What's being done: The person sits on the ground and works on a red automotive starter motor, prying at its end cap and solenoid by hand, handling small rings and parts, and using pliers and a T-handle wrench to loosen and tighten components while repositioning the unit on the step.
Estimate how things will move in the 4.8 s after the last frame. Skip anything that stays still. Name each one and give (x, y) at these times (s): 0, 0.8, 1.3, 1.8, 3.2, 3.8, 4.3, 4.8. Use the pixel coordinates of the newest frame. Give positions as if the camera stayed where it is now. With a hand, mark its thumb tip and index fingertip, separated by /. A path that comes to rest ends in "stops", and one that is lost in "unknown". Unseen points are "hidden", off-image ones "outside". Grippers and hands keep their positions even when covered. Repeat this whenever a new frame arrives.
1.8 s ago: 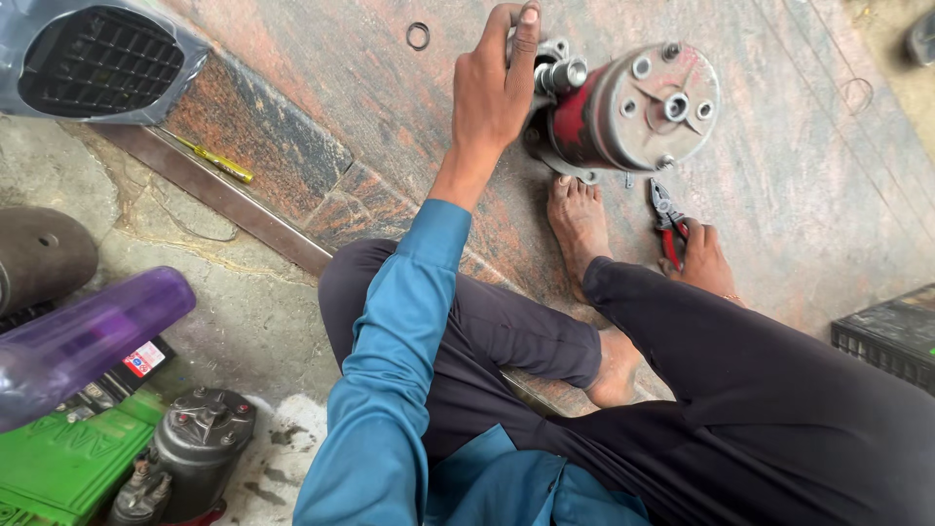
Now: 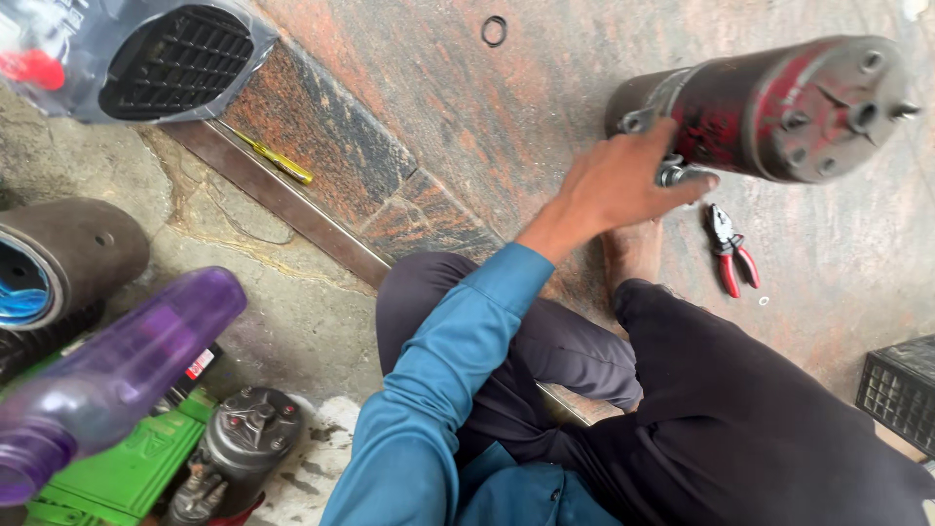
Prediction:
red starter motor: (767, 114) (770, 77) (725, 84) (752, 95) (742, 117) stops
black cylindrical solenoid: hidden hidden (436, 97) (620, 223) (682, 213) (622, 208) (595, 171) (637, 189)
left hand: (706, 187)/(663, 145) (693, 196)/(673, 172) (657, 164)/(646, 126) (636, 167)/(644, 105) (595, 217)/(647, 139) (601, 224)/(650, 144) (626, 202)/(606, 123) (650, 197)/(620, 146)

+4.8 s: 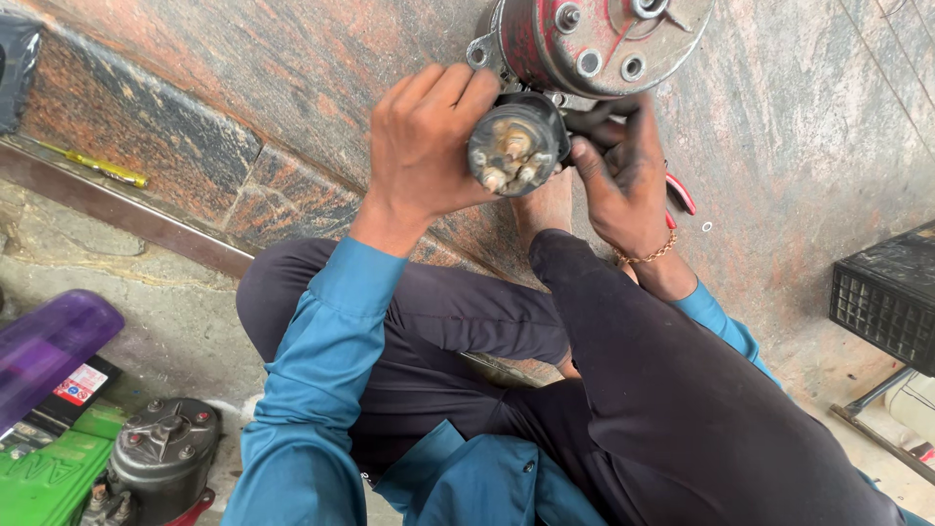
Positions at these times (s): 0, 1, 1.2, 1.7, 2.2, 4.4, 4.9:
red starter motor: (592, 38) (592, 38) (592, 38) (592, 38) (599, 51) (483, 29) outside
black cylindrical solenoid: (517, 143) (544, 139) (558, 126) (556, 127) (551, 124) hidden hidden
left hand: (535, 149)/(485, 97) (507, 159)/(517, 77) (506, 150)/(516, 80) (523, 155)/(507, 77) (557, 156)/(516, 60) (601, 153)/(603, 137) (546, 171)/(548, 121)
right hand: (575, 141)/(593, 118) (554, 171)/(577, 108) (565, 155)/(582, 98) (574, 150)/(579, 118) (592, 124)/(645, 64) unknown

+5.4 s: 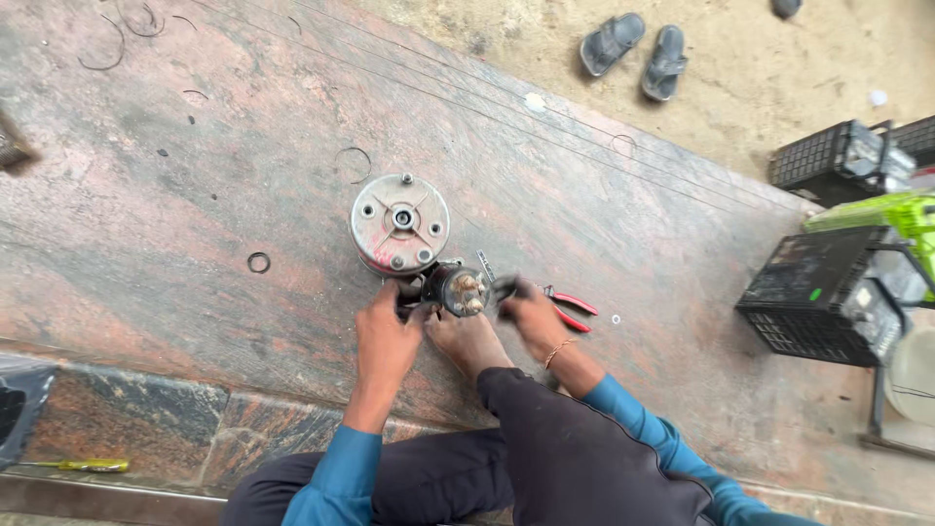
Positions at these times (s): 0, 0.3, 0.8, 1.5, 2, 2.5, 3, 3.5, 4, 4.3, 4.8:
red starter motor: (399, 234) (391, 242) (381, 238) (371, 260) (347, 241) stops
black cylindrical solenoid: (457, 289) (454, 302) (445, 290) (449, 255) (475, 260) (466, 263) (471, 267) (475, 265) (475, 258) stops
left hand: (427, 305)/(414, 292) (419, 317)/(366, 283) (400, 289)/(344, 220) (403, 319)/(300, 285) (462, 262)/(486, 240) (434, 254)/(465, 236) (445, 268)/(471, 244) (450, 257)/(476, 241) (476, 270)/(484, 237) (469, 271)/(480, 231) (463, 265)/(474, 233)
right hand: (495, 305)/(490, 286) (434, 333)/(451, 264) (431, 318)/(435, 253) (457, 294)/(418, 220) (471, 288)/(463, 221) (448, 323)/(442, 302) (445, 303)/(455, 282) (445, 300)/(463, 284) (450, 297)/(449, 284) (453, 302)/(451, 291) (450, 300)/(445, 295)

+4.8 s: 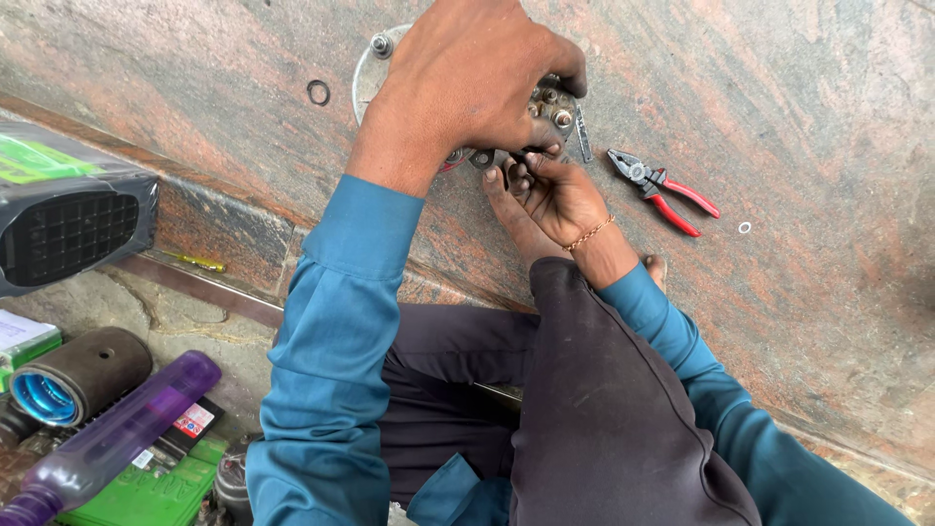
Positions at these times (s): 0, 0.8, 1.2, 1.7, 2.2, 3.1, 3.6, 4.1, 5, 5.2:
black cylindrical solenoid: (552, 114) (554, 114) (555, 113) (556, 112) (556, 112) (538, 86) (533, 88) (533, 95) (541, 103) (546, 104)
left hand: (541, 122)/(565, 74) (541, 128)/(565, 74) (542, 128)/(566, 73) (545, 127)/(566, 73) (545, 129)/(565, 76) (545, 126)/(557, 65) (538, 123)/(549, 69) (537, 128)/(545, 71) (540, 127)/(553, 71) (543, 128)/(553, 73)
right hand: (533, 158)/(527, 151) (533, 158)/(521, 155) (536, 158)/(516, 159) (537, 156)/(514, 156) (542, 153)/(515, 158) (534, 129)/(514, 134) (527, 135)/(507, 146) (523, 140)/(508, 143) (529, 139)/(506, 156) (533, 147)/(501, 163)

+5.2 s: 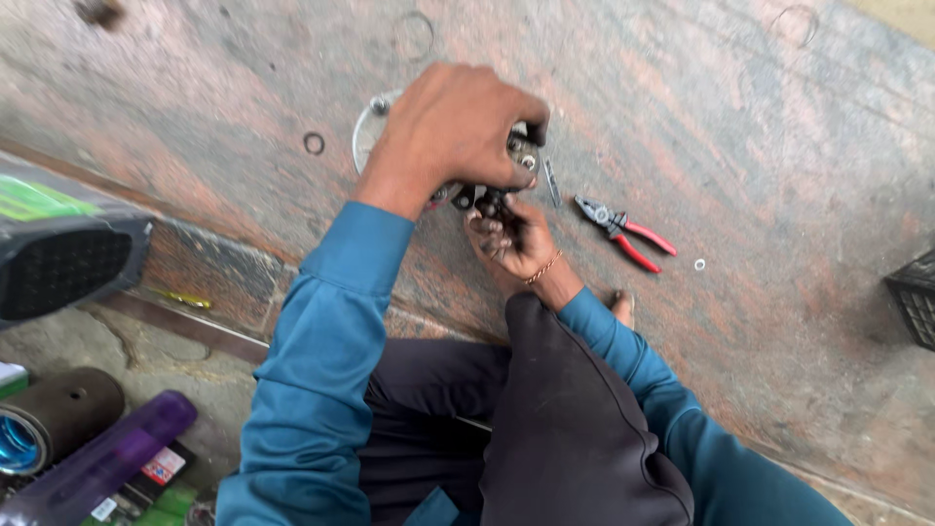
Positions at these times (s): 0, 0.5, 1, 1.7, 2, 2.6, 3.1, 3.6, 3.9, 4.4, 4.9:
black cylindrical solenoid: (522, 155) (525, 159) (527, 159) (532, 156) (527, 156) (519, 158) (515, 171) stops
left hand: (520, 174)/(527, 129) (531, 177)/(526, 129) (525, 174)/(527, 133) (559, 182)/(539, 127) (557, 184)/(537, 132) (547, 177)/(520, 135) (546, 173)/(519, 139) stops
right hand: (511, 193)/(483, 208) (514, 199)/(493, 212) (512, 201)/(494, 210) (515, 200)/(496, 208) (515, 200)/(502, 211) (513, 202)/(488, 205) (515, 199)/(493, 210) (514, 201)/(496, 206) (513, 197)/(505, 210) stops

